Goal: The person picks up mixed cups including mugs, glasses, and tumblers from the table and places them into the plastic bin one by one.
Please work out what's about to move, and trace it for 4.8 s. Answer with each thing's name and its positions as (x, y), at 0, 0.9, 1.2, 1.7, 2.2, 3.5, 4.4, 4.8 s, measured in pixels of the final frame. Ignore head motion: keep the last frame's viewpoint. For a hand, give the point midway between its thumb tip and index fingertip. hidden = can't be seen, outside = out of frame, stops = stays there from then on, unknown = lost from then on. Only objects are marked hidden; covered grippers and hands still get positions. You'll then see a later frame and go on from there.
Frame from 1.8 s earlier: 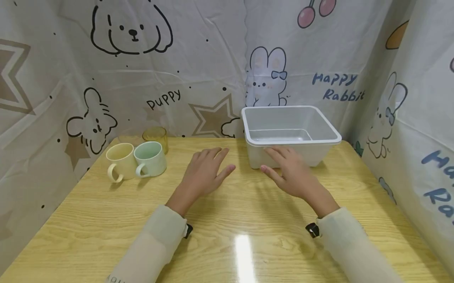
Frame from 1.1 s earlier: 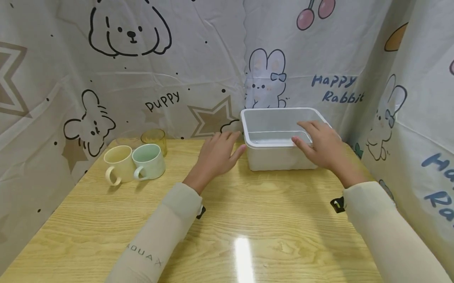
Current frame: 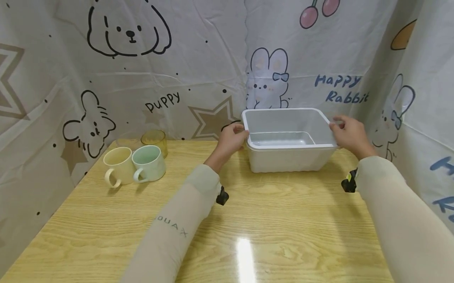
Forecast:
white plastic bin: (289, 139) (290, 139) (288, 139) (280, 140) (272, 140) (255, 141) (244, 141) (238, 141)
left hand: (246, 129) (246, 131) (243, 131) (236, 131) (228, 130) (212, 130) (201, 131) (195, 131)
right hand: (328, 121) (328, 130) (325, 130) (319, 131) (311, 131) (296, 132) (285, 131) (280, 131)

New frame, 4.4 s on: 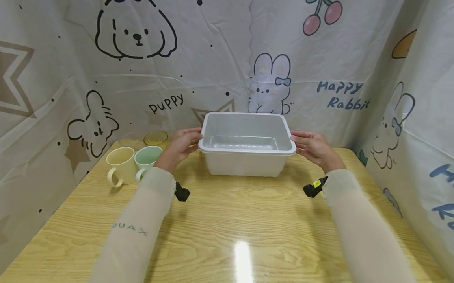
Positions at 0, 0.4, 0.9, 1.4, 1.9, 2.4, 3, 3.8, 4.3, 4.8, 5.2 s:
white plastic bin: (246, 144) (240, 144) (232, 143) (226, 143) (226, 145) (226, 148) (227, 153) (227, 159) (228, 163) (229, 168) (229, 171)
left hand: (204, 133) (197, 133) (189, 133) (184, 133) (183, 135) (183, 137) (182, 142) (181, 149) (181, 152) (180, 157) (179, 159)
right hand: (286, 135) (281, 134) (273, 134) (268, 134) (268, 136) (269, 138) (272, 142) (273, 146) (275, 150) (277, 155) (279, 159)

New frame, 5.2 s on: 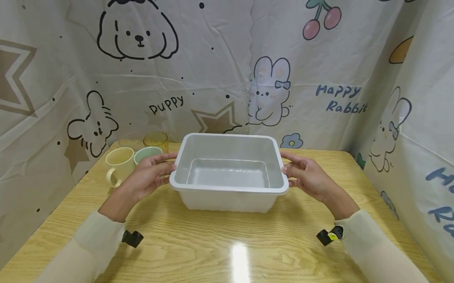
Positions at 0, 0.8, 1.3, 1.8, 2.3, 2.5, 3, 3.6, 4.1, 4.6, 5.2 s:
white plastic bin: (229, 172) (230, 180) (230, 184) stops
left hand: (179, 160) (177, 166) (176, 170) (175, 173) (176, 173) (176, 173) (176, 173) (176, 173) (176, 173) (176, 172) (158, 168)
right hand: (278, 161) (281, 170) (283, 174) (284, 177) (284, 169) (284, 162) (285, 148) (279, 145) (275, 146) stops

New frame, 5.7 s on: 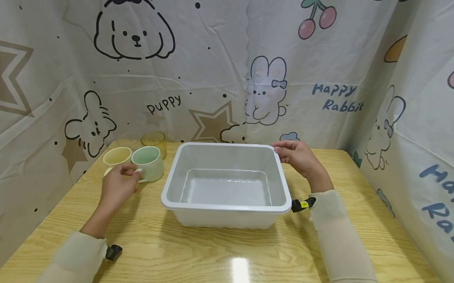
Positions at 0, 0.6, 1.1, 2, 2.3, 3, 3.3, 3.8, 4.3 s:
light green mug: (148, 164) (148, 164) (149, 164) (151, 161) (151, 155) (155, 140) (160, 131) (173, 121) (192, 116)
left hand: (141, 169) (145, 174) (146, 171) (141, 166) (139, 161) (135, 142) (138, 132) (151, 120) (170, 114)

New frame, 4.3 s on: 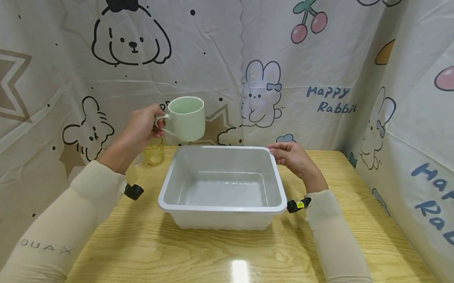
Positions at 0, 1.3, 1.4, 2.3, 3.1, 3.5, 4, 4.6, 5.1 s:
light green mug: (187, 119) (233, 126) (236, 130) (250, 157) (248, 170) (248, 176) (247, 179) stops
left hand: (166, 118) (211, 124) (214, 126) (230, 150) (233, 166) (232, 171) (231, 175) (228, 177) (225, 177)

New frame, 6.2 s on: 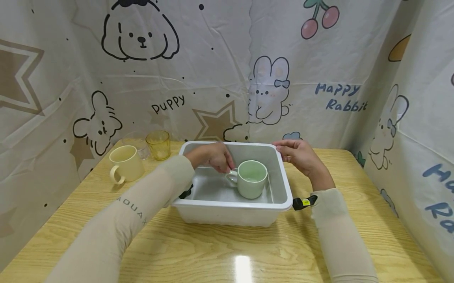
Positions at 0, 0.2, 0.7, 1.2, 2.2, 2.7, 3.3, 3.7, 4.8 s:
left hand: (229, 170) (230, 168) (236, 157) (232, 141) (202, 131) (186, 135) (164, 143) (144, 148) (113, 166)

